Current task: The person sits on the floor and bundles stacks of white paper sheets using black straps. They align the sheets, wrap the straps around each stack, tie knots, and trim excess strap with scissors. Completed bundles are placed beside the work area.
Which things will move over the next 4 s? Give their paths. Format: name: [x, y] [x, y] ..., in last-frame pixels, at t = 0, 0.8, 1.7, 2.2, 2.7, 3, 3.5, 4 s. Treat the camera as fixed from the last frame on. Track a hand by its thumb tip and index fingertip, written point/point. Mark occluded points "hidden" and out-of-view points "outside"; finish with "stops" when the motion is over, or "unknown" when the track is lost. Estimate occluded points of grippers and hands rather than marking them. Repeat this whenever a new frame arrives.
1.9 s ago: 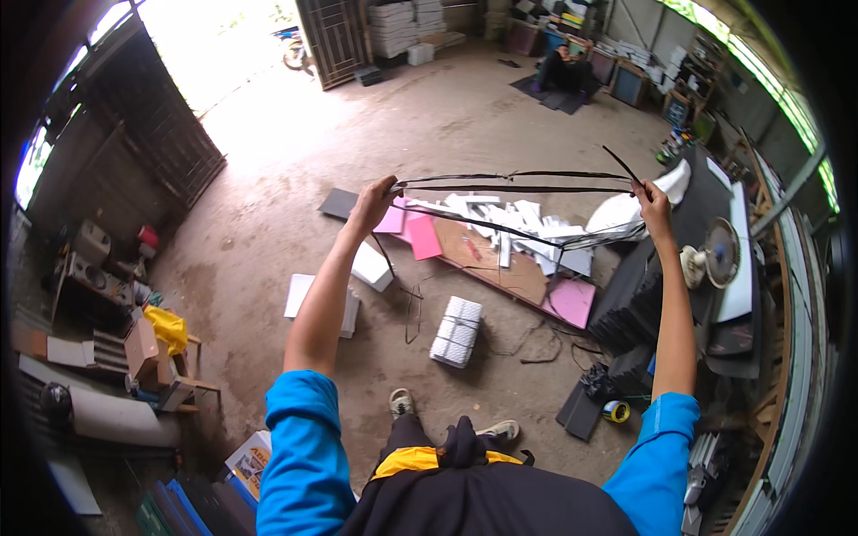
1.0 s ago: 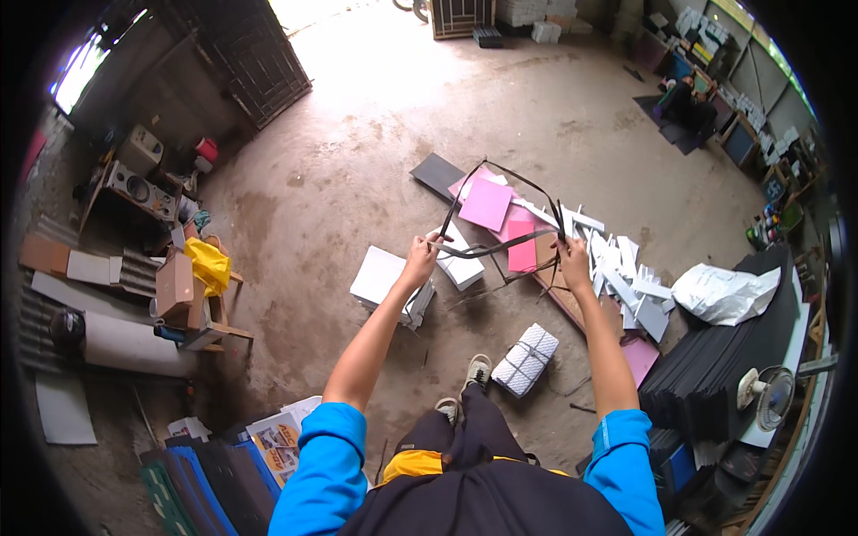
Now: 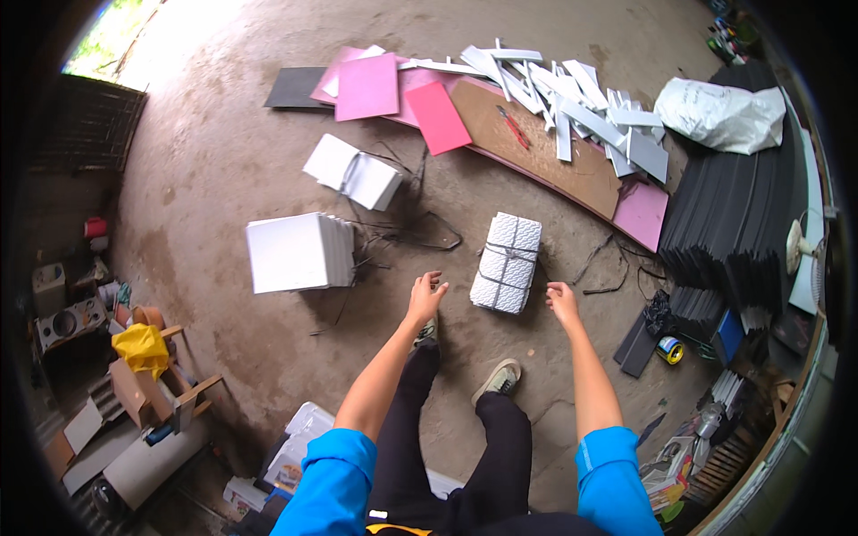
tied bundle of textured white sheets: [505, 263] [539, 308] stops
black strap with knotted ends: [359, 166] [359, 166] [359, 166] [359, 166] [359, 166] [339, 181] [335, 182] [407, 149]
long looped black strap: [429, 234] [429, 234] [429, 234] [429, 234] [429, 234] [402, 247] [392, 210] [443, 217]
left hand: [448, 286]/[437, 272] [522, 320]/[514, 299] [402, 341]/[397, 335] [400, 300]/[393, 294] [394, 254]/[384, 250] [356, 265]/[355, 271] [290, 333]/[298, 324] [355, 248]/[349, 252]
right hand: [547, 287]/[548, 282] [537, 333]/[555, 326] [538, 275]/[529, 274] [449, 191]/[447, 193] [397, 231]/[392, 221] [378, 203]/[377, 199] [381, 54]/[376, 58] [400, 143]/[401, 143]

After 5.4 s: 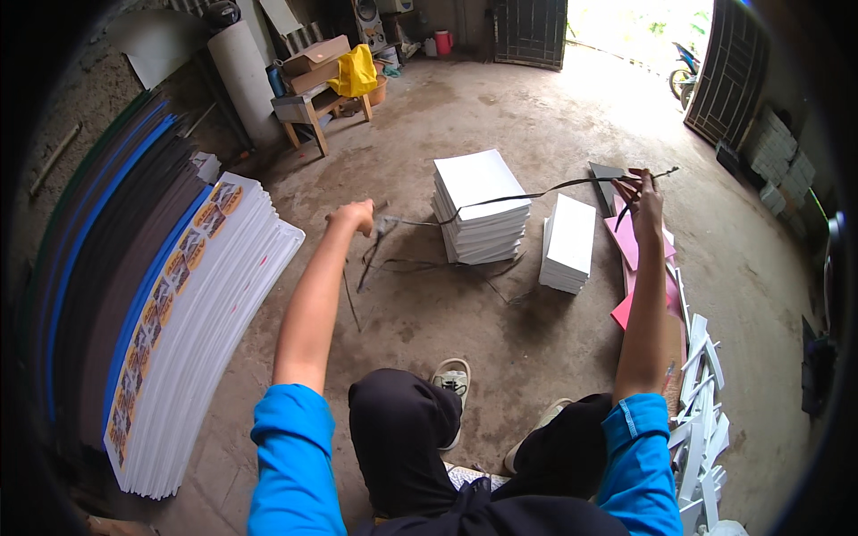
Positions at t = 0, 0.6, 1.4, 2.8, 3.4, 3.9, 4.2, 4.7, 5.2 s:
black strap with knotted ends: [550, 190] [592, 226] hidden [603, 253] [601, 298] [570, 316] [509, 288] [497, 276] [490, 305]
long looped black strap: [373, 248] [338, 304] stops
left hand: [365, 227]/[367, 211] [512, 216]/[507, 224] [543, 231]/[535, 234] [487, 234]/[468, 240] [503, 313]/[506, 301] [484, 321]/[482, 312] [388, 340]/[382, 332] [473, 286]/[468, 270] [416, 292]/[409, 296]
right hand: [647, 170]/[629, 169] [680, 227]/[672, 229] [585, 237]/[588, 221] [726, 270]/[717, 268] [621, 277]/[622, 265] [590, 311]/[585, 307] [541, 304]/[536, 299] [531, 277]/[526, 274] [557, 314]/[562, 317]

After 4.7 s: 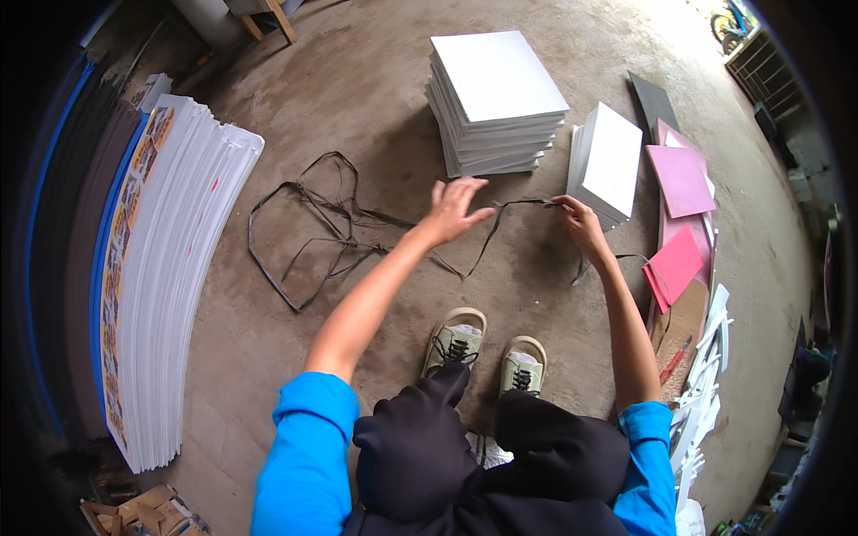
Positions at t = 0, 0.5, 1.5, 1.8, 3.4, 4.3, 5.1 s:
large stack of white square sheets: [496, 100] [496, 100] [496, 100] [496, 100] [477, 135] [489, 118] [491, 120]
black strap with knotted ends: [516, 202] [502, 236] [504, 263] stops
left hand: [483, 214]/[477, 188] [406, 211]/[396, 214] [402, 176]/[399, 176] [432, 165]/[429, 175] [452, 136]/[423, 136] [451, 167]/[415, 133] [462, 139]/[416, 125]
right hand: [561, 210]/[555, 204] [582, 257]/[586, 260] [537, 163]/[542, 143] [477, 122]/[491, 97] [490, 144]/[531, 127] [522, 173]/[534, 140] [521, 131]/[544, 126]

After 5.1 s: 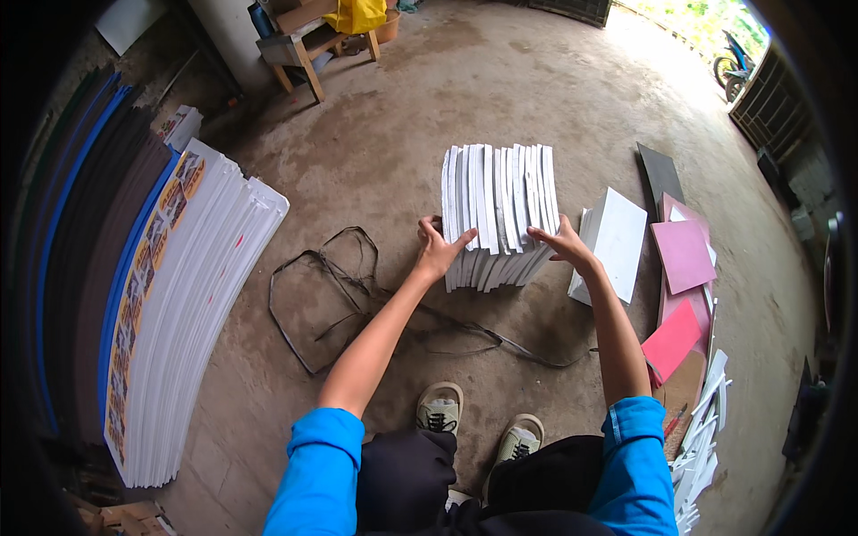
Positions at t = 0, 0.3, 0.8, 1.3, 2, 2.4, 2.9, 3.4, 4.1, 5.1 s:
large stack of white square sheets: [499, 214] [488, 212] [488, 216] [501, 312] [548, 355] [542, 355] [543, 352] [539, 351] stops
black strap with knotted ends: [509, 346] [509, 346] [509, 346] [509, 346] [509, 346] [509, 346] [509, 346] [509, 346] [509, 346] [634, 361]
left hand: [471, 236]/[429, 216] [474, 284]/[437, 230] [459, 263]/[431, 232] [440, 319]/[437, 303] [499, 343]/[494, 327] [470, 316]/[463, 305] [518, 337]/[489, 310] [513, 335]/[493, 312] [570, 359]/[582, 326] [578, 355]/[587, 323]
right hand: [525, 229]/[548, 216] [549, 234]/[546, 232] [543, 254]/[538, 250] [555, 320]/[556, 309] [568, 374]/[571, 349] [545, 366]/[543, 340] [581, 365]/[582, 352] [570, 362]/[581, 347] [587, 358]/[598, 340] [599, 358]/[599, 356]

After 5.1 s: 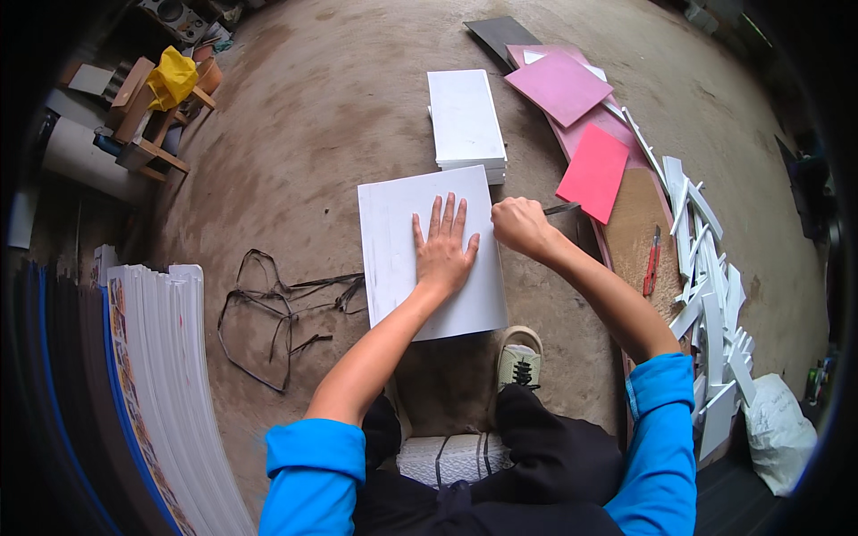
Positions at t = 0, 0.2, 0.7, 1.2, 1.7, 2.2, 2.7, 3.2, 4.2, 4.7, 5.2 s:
black strap with knotted ends: [552, 210] [552, 221] [486, 231] [462, 219] [471, 237] [456, 238] [323, 273] [287, 185] [461, 234] [389, 229] [377, 206]
left hand: [474, 237]/[461, 201] [466, 236]/[453, 202] [413, 264]/[372, 238] [412, 266]/[365, 230] [383, 264]/[379, 241] [350, 291]/[338, 282] [288, 261]/[284, 265] [178, 136]/[182, 166] [358, 279]/[354, 285] [376, 229]/[380, 246] [355, 217]/[355, 233]
right hand: [501, 227]/[503, 226] [488, 222]/[498, 221] [479, 220]/[485, 220] [445, 203]/[469, 212] [396, 265]/[434, 253] [390, 278]/[428, 253] [392, 276]/[431, 251] [407, 219]/[425, 223] [413, 269]/[426, 247] [387, 229]/[398, 231] [367, 199]/[380, 204]

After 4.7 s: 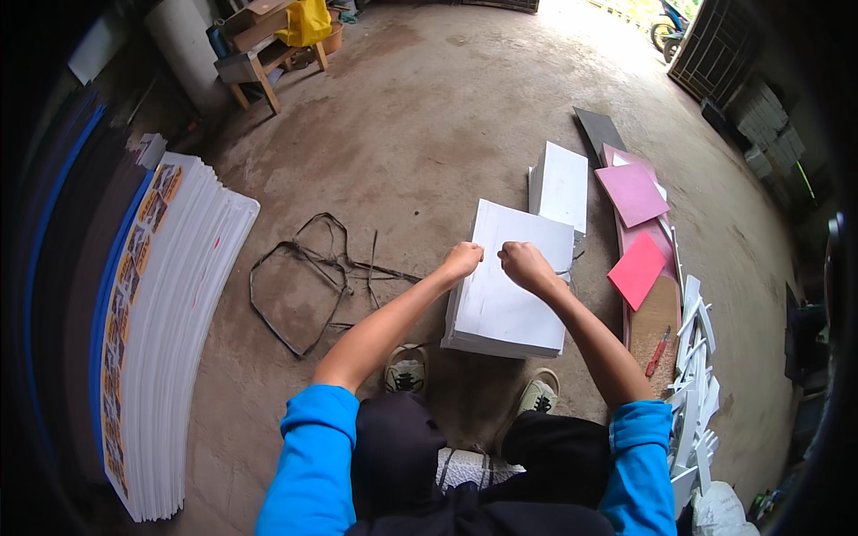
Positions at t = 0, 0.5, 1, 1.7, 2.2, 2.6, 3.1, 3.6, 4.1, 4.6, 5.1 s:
black strap with knotted ends: [501, 255] [502, 232] [542, 180] [573, 228] [482, 230] [492, 227] [554, 216] [488, 227] [492, 241] [495, 252] [491, 246]
left hand: [486, 250]/[480, 265] [473, 232]/[467, 244] [456, 227]/[441, 228] [445, 203]/[434, 209] [481, 221]/[482, 221] [480, 215]/[477, 218] [486, 213]/[481, 217] [484, 220]/[481, 226] [457, 246]/[451, 248] [489, 253]/[474, 248] [489, 243]/[484, 240]
right hand: [505, 254]/[510, 259] [504, 223]/[508, 232] [524, 201]/[536, 195] [582, 198]/[591, 216] [485, 227]/[480, 204] [512, 231]/[513, 231] [687, 225]/[691, 224] [493, 234]/[494, 225] [536, 240]/[529, 240] [523, 235]/[519, 241] [500, 250]/[501, 252]

